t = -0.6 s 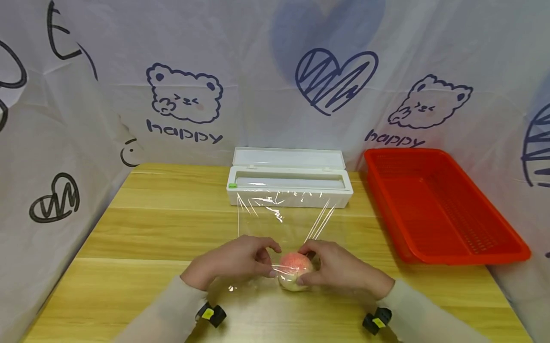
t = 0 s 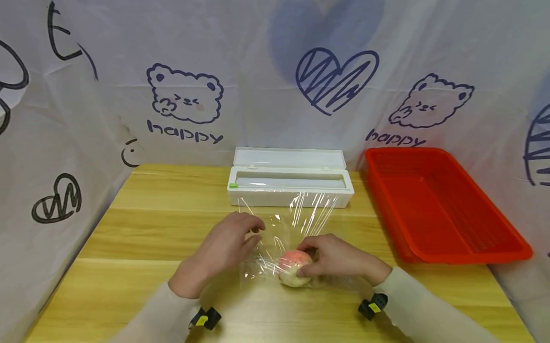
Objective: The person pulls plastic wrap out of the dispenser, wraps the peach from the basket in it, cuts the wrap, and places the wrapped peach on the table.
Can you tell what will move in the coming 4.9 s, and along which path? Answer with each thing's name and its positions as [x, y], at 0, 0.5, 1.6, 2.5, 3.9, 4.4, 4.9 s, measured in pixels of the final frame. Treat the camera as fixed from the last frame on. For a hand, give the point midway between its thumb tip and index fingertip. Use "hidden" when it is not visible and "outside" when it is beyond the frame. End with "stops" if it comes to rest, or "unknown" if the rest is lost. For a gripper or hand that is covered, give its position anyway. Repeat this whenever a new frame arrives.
pink and yellow peach: [295, 269] [297, 267] [296, 261] [291, 250] [292, 237] [294, 235] [294, 230]
clear plastic wrap sheet: [290, 238] [292, 232] [292, 227] [291, 221] [285, 227] [290, 221] [292, 219]
left hand: [269, 237] [293, 265] [290, 257] [289, 239] [248, 209] [290, 235] [289, 227]
right hand: [294, 260] [294, 258] [298, 239] [290, 248] [288, 231] [292, 227] [293, 220]

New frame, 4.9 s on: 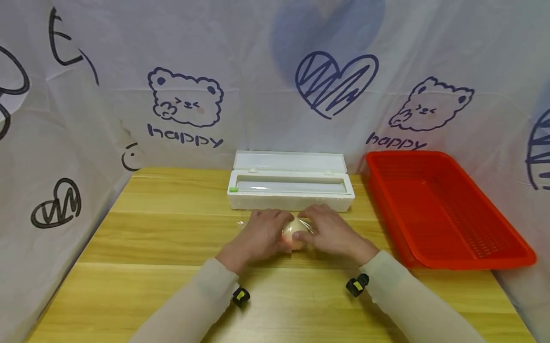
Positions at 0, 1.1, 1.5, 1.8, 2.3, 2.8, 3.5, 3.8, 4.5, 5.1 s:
pink and yellow peach: [295, 234] [289, 219] [289, 217] [291, 216] [288, 221] [288, 223] stops
clear plastic wrap sheet: [292, 223] [288, 212] [288, 209] [289, 208] [283, 210] [284, 212] [274, 211] [259, 204] stops
left hand: [290, 231] [285, 215] [285, 217] [285, 214] [280, 217] [278, 219] [233, 189] [237, 186] stops
right hand: [293, 224] [289, 219] [289, 216] [292, 214] [289, 221] [288, 223] [281, 211] [274, 204] [245, 187] [230, 187]

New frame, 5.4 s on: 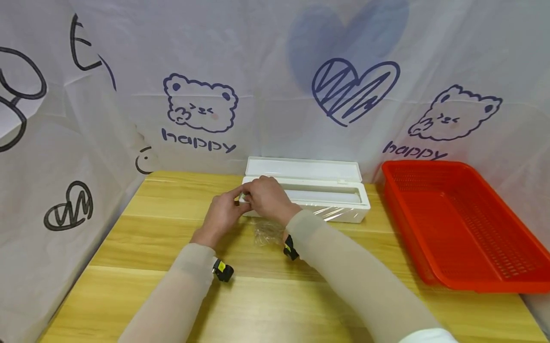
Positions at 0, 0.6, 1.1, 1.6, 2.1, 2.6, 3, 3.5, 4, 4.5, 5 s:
pink and yellow peach: [299, 238] [299, 238] [299, 238] [299, 238] [299, 238] [299, 238] [299, 238] [299, 238] [296, 236] [300, 249] [298, 249]
clear plastic wrap sheet: [273, 232] [273, 232] [273, 232] [273, 232] [273, 232] [273, 232] [273, 232] [305, 244] [305, 244] [309, 257] [308, 261]
green slide cutter: [246, 197] [253, 198] [271, 198] [304, 200] [344, 201] [351, 202] [357, 203] [365, 203] stops
left hand: [251, 193] [251, 193] [250, 193] [250, 193] [250, 193] [250, 193] [248, 190] [237, 188] [286, 237] [293, 247] [293, 242]
right hand: [244, 194] [251, 197] [270, 199] [301, 201] [341, 202] [359, 202] [351, 198] [296, 238] [295, 233] [297, 244] [296, 240]

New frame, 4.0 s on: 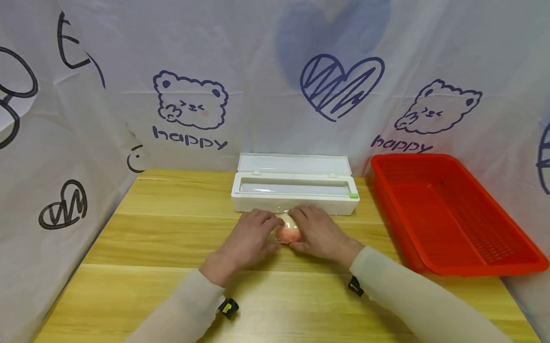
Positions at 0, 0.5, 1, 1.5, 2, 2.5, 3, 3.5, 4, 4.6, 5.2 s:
pink and yellow peach: [288, 229] [291, 242] [289, 241] [290, 240] [292, 241] [291, 242] [293, 245] [290, 248] [286, 252] [272, 244] [276, 254]
clear plastic wrap sheet: [288, 227] [291, 238] [289, 240] [285, 242] [280, 241] [278, 243] [279, 245] [281, 254] [277, 259] [276, 243] [280, 252]
left hand: [278, 230] [285, 240] [285, 235] [282, 238] [252, 218] [246, 228] [238, 227] [276, 230] [288, 249] [273, 241] [277, 251]
right hand: [287, 226] [289, 236] [288, 233] [287, 237] [289, 236] [286, 240] [288, 242] [289, 239] [285, 243] [323, 197] [312, 200]

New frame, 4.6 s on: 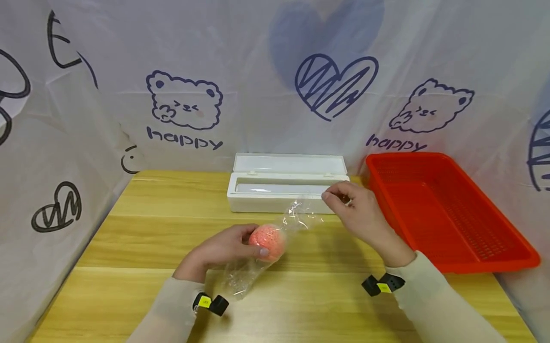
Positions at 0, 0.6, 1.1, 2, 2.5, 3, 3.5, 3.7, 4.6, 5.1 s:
pink and yellow peach: [267, 244] [272, 253] [273, 255] [272, 252] [280, 258] [285, 256] [292, 255] [292, 257] [290, 249] [284, 229]
clear plastic wrap sheet: [272, 243] [276, 251] [275, 253] [274, 249] [282, 254] [290, 249] [293, 253] [293, 256] [290, 249] [284, 230]
left hand: [269, 240] [272, 251] [272, 253] [271, 249] [280, 255] [283, 252] [284, 253] [285, 254] [284, 244] [279, 229]
right hand: [318, 197] [307, 200] [311, 190] [308, 193] [299, 205] [298, 209] [287, 225] [284, 231] [280, 231] [292, 202]

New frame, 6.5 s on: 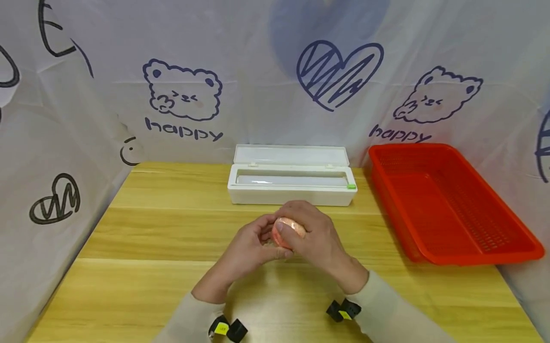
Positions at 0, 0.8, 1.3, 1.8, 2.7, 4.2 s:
right hand: [275, 218] [285, 202] [286, 203] [281, 211] [284, 209] [279, 217]

